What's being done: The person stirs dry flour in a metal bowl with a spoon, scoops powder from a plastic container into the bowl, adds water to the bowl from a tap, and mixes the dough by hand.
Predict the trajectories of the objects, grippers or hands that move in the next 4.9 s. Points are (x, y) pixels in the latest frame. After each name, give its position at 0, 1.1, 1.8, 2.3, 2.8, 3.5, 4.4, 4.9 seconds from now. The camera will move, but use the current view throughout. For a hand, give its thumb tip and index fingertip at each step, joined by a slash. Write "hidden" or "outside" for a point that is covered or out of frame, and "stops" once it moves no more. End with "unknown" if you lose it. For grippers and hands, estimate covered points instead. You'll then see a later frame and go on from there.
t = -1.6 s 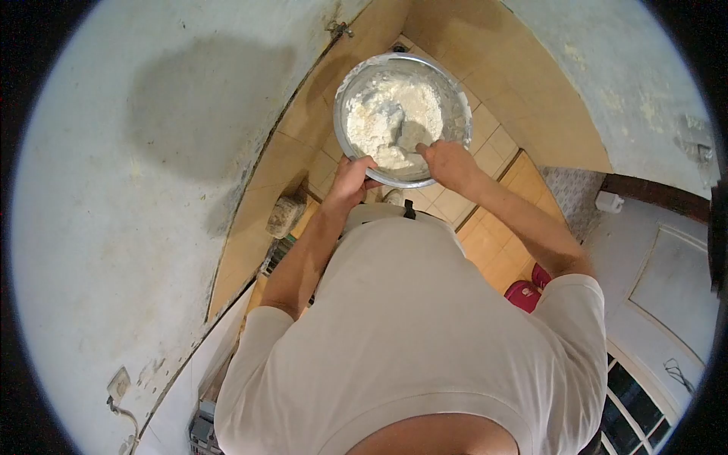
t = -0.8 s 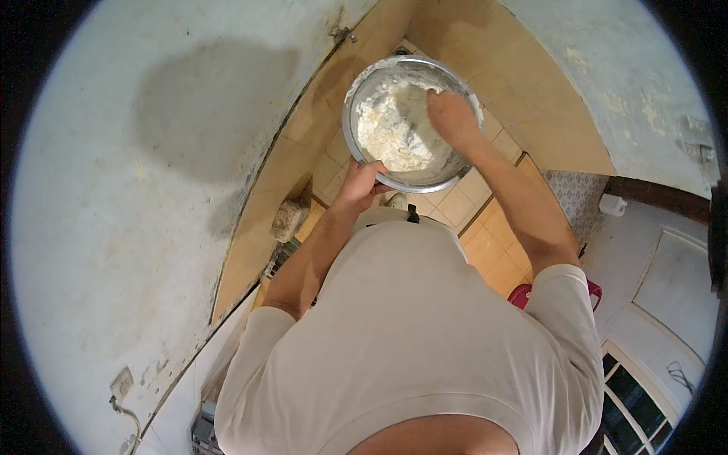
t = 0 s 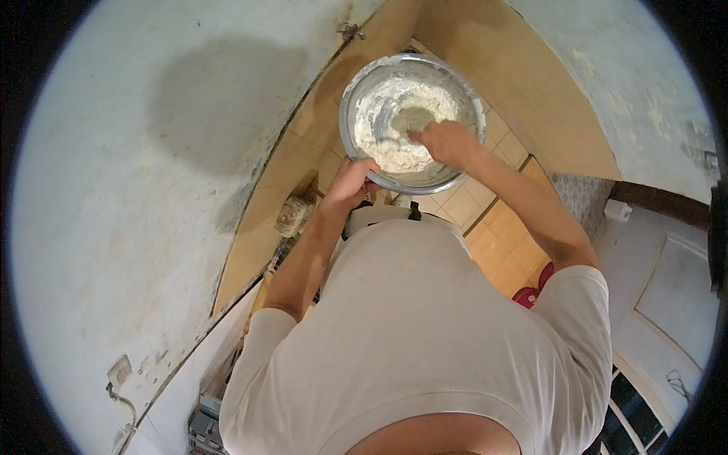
metal spoon: (405, 132) (421, 151) (412, 114) (403, 108) (417, 102) (421, 146) (391, 161) (434, 122)
left hand: (376, 164)/(378, 154) (389, 157)/(384, 143) (385, 156)/(384, 146) (379, 158)/(382, 151) (376, 160)/(379, 151) (382, 160)/(381, 150) stops
right hand: (429, 138)/(417, 134) (436, 154)/(437, 153) (442, 128)/(430, 117) (422, 115)/(410, 108) (430, 115)/(423, 110) (441, 151)/(440, 145) (402, 160)/(399, 160) (446, 126)/(442, 120)

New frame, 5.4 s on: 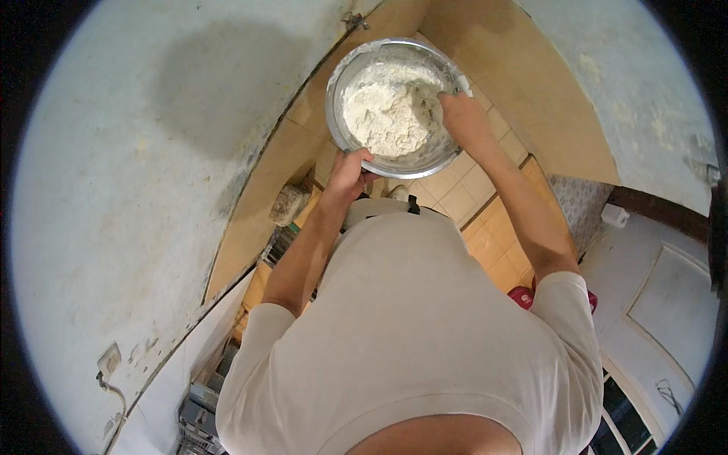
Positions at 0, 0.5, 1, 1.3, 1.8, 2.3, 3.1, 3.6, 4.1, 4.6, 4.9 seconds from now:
metal mixing bowl: (398, 108) (400, 109) (391, 102) (391, 96) (377, 82) (377, 80) (383, 77) (382, 77) (403, 84) (421, 81) (422, 84)
metal spoon: (432, 100) (406, 130) (395, 116) (401, 101) (409, 109) (419, 107) (423, 106) (423, 106) (429, 104) (452, 95) (434, 85)
metal tap with red handle: (356, 20) (356, 20) (356, 20) (356, 20) (356, 20) (346, 23) (345, 21) outside stops
left hand: (370, 154)/(374, 144) (370, 155)/(375, 146) (362, 138)/(364, 132) (362, 127)/(363, 118) (363, 116)/(358, 111) (365, 110)/(358, 107) (369, 108)/(363, 105) (367, 107)/(362, 104) (380, 114)/(377, 108) (382, 105)/(385, 98) (381, 106)/(385, 101)
right hand: (449, 108)/(443, 100) (422, 140)/(421, 136) (412, 124)/(408, 122) (414, 107)/(413, 106) (414, 113)/(420, 110) (351, 40)/(352, 30) (359, 41)/(357, 36) (364, 45)/(376, 37) (441, 103)/(443, 104) (463, 98)/(465, 100) (441, 96)/(439, 92)

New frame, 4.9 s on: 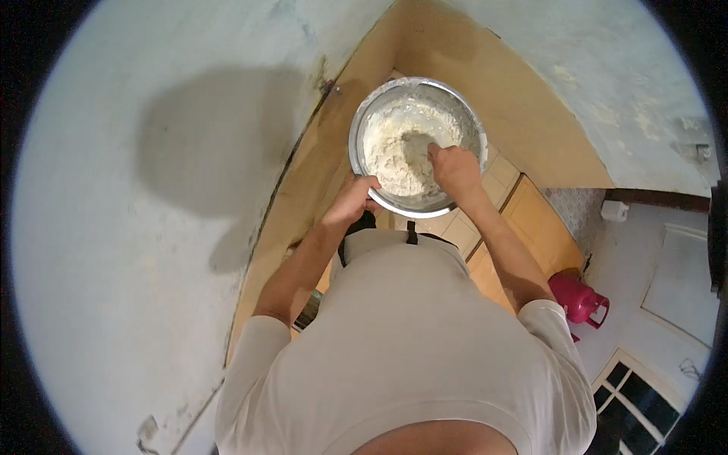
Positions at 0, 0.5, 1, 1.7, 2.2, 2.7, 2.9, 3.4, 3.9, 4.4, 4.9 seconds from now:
metal mixing bowl: (417, 147) (425, 143) (427, 145) (427, 148) (430, 151) stops
metal spoon: (431, 146) (446, 140) (437, 182) (439, 186) (445, 120) (438, 122) (406, 126) (402, 120) (411, 164) (415, 168) (427, 165)
left hand: (378, 183)/(380, 171) (392, 183)/(394, 179) (393, 189)/(394, 179) (391, 192)/(395, 183) (396, 199)/(397, 186) (393, 197)/(395, 185) stops
right hand: (441, 159)/(437, 153) (466, 159)/(456, 152) (458, 198)/(449, 181) (461, 204)/(451, 188) (463, 140)/(457, 130) (460, 141)/(445, 128) (431, 142)/(412, 126) (414, 132)/(414, 122) (428, 169)/(428, 165) (436, 169)/(439, 169) (452, 167)/(448, 163)

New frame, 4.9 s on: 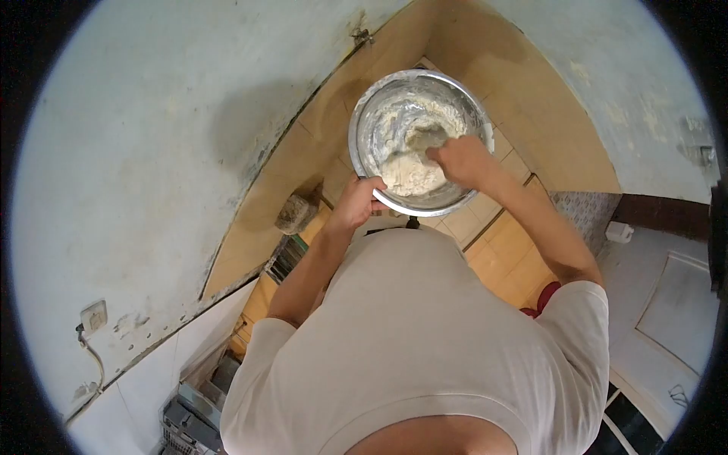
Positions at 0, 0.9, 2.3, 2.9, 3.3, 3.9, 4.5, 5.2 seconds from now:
metal spoon: (421, 152) (433, 177) (427, 127) (445, 143) (423, 164) (439, 164) (417, 114) (413, 129)
right hand: (445, 155)/(442, 153) (456, 183)/(452, 178) (447, 144)/(444, 138) (454, 156)/(457, 158) (443, 174)/(439, 168) (451, 173)/(450, 169) (434, 128)/(434, 127) (432, 145)/(430, 143)

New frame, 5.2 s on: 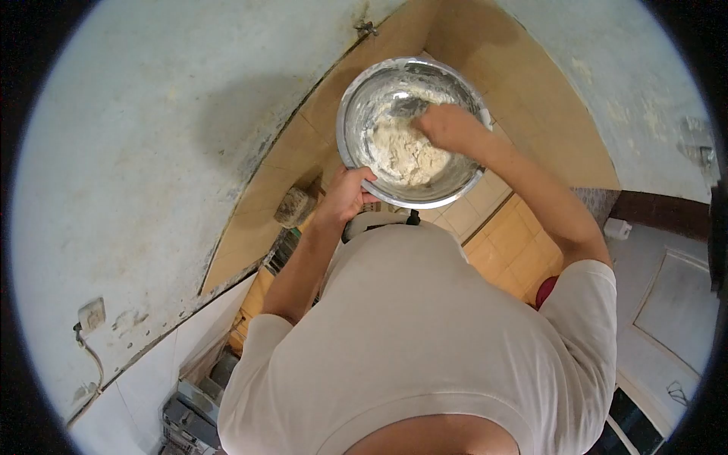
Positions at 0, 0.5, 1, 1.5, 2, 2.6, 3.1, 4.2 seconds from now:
metal spoon: (407, 117) (405, 106) (431, 114) (433, 164) (461, 144) (421, 165) (434, 159) (437, 156)
left hand: (373, 172)/(377, 160) (373, 177)/(379, 164) (375, 177)/(379, 165) (379, 173)/(380, 162) (389, 178)/(387, 159) (379, 172)/(383, 164) (379, 172)/(382, 163) (381, 178)/(382, 163)
right hand: (427, 132)/(425, 131) (422, 115)/(422, 115) (457, 125)/(451, 124) (459, 170)/(459, 167) (475, 163)/(479, 165) (434, 171)/(435, 168) (452, 168)/(448, 161) (453, 164)/(454, 163)

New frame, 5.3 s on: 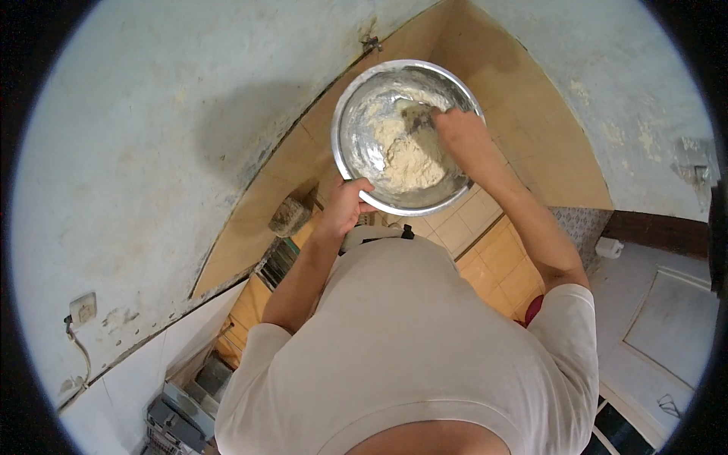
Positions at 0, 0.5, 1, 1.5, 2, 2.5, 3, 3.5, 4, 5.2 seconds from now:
metal mixing bowl: (408, 138) (412, 141) (420, 147) (418, 144) (411, 136) (403, 127) (404, 127) (403, 124) (398, 119) (408, 96)
metal spoon: (421, 115) (398, 119) (383, 138) (372, 144) (378, 170) (381, 169) (374, 161) (378, 150) (414, 111) (433, 111)
left hand: (368, 183)/(371, 171) (367, 184)/(367, 169) (366, 188)/(373, 173) (365, 186)/(370, 173) (365, 182)/(369, 173) (358, 169)/(358, 165) (356, 166)/(360, 159) (354, 162)/(357, 158) (354, 150)/(356, 144) (392, 129)/(381, 127)
right hand: (441, 127)/(443, 129) (421, 134)/(413, 129) (407, 150)/(401, 144) (396, 172)/(390, 160) (407, 196)/(398, 180) (414, 196)/(398, 182) (406, 184)/(392, 170) (410, 158)/(402, 154) (431, 130)/(429, 127) (443, 108)/(440, 109)

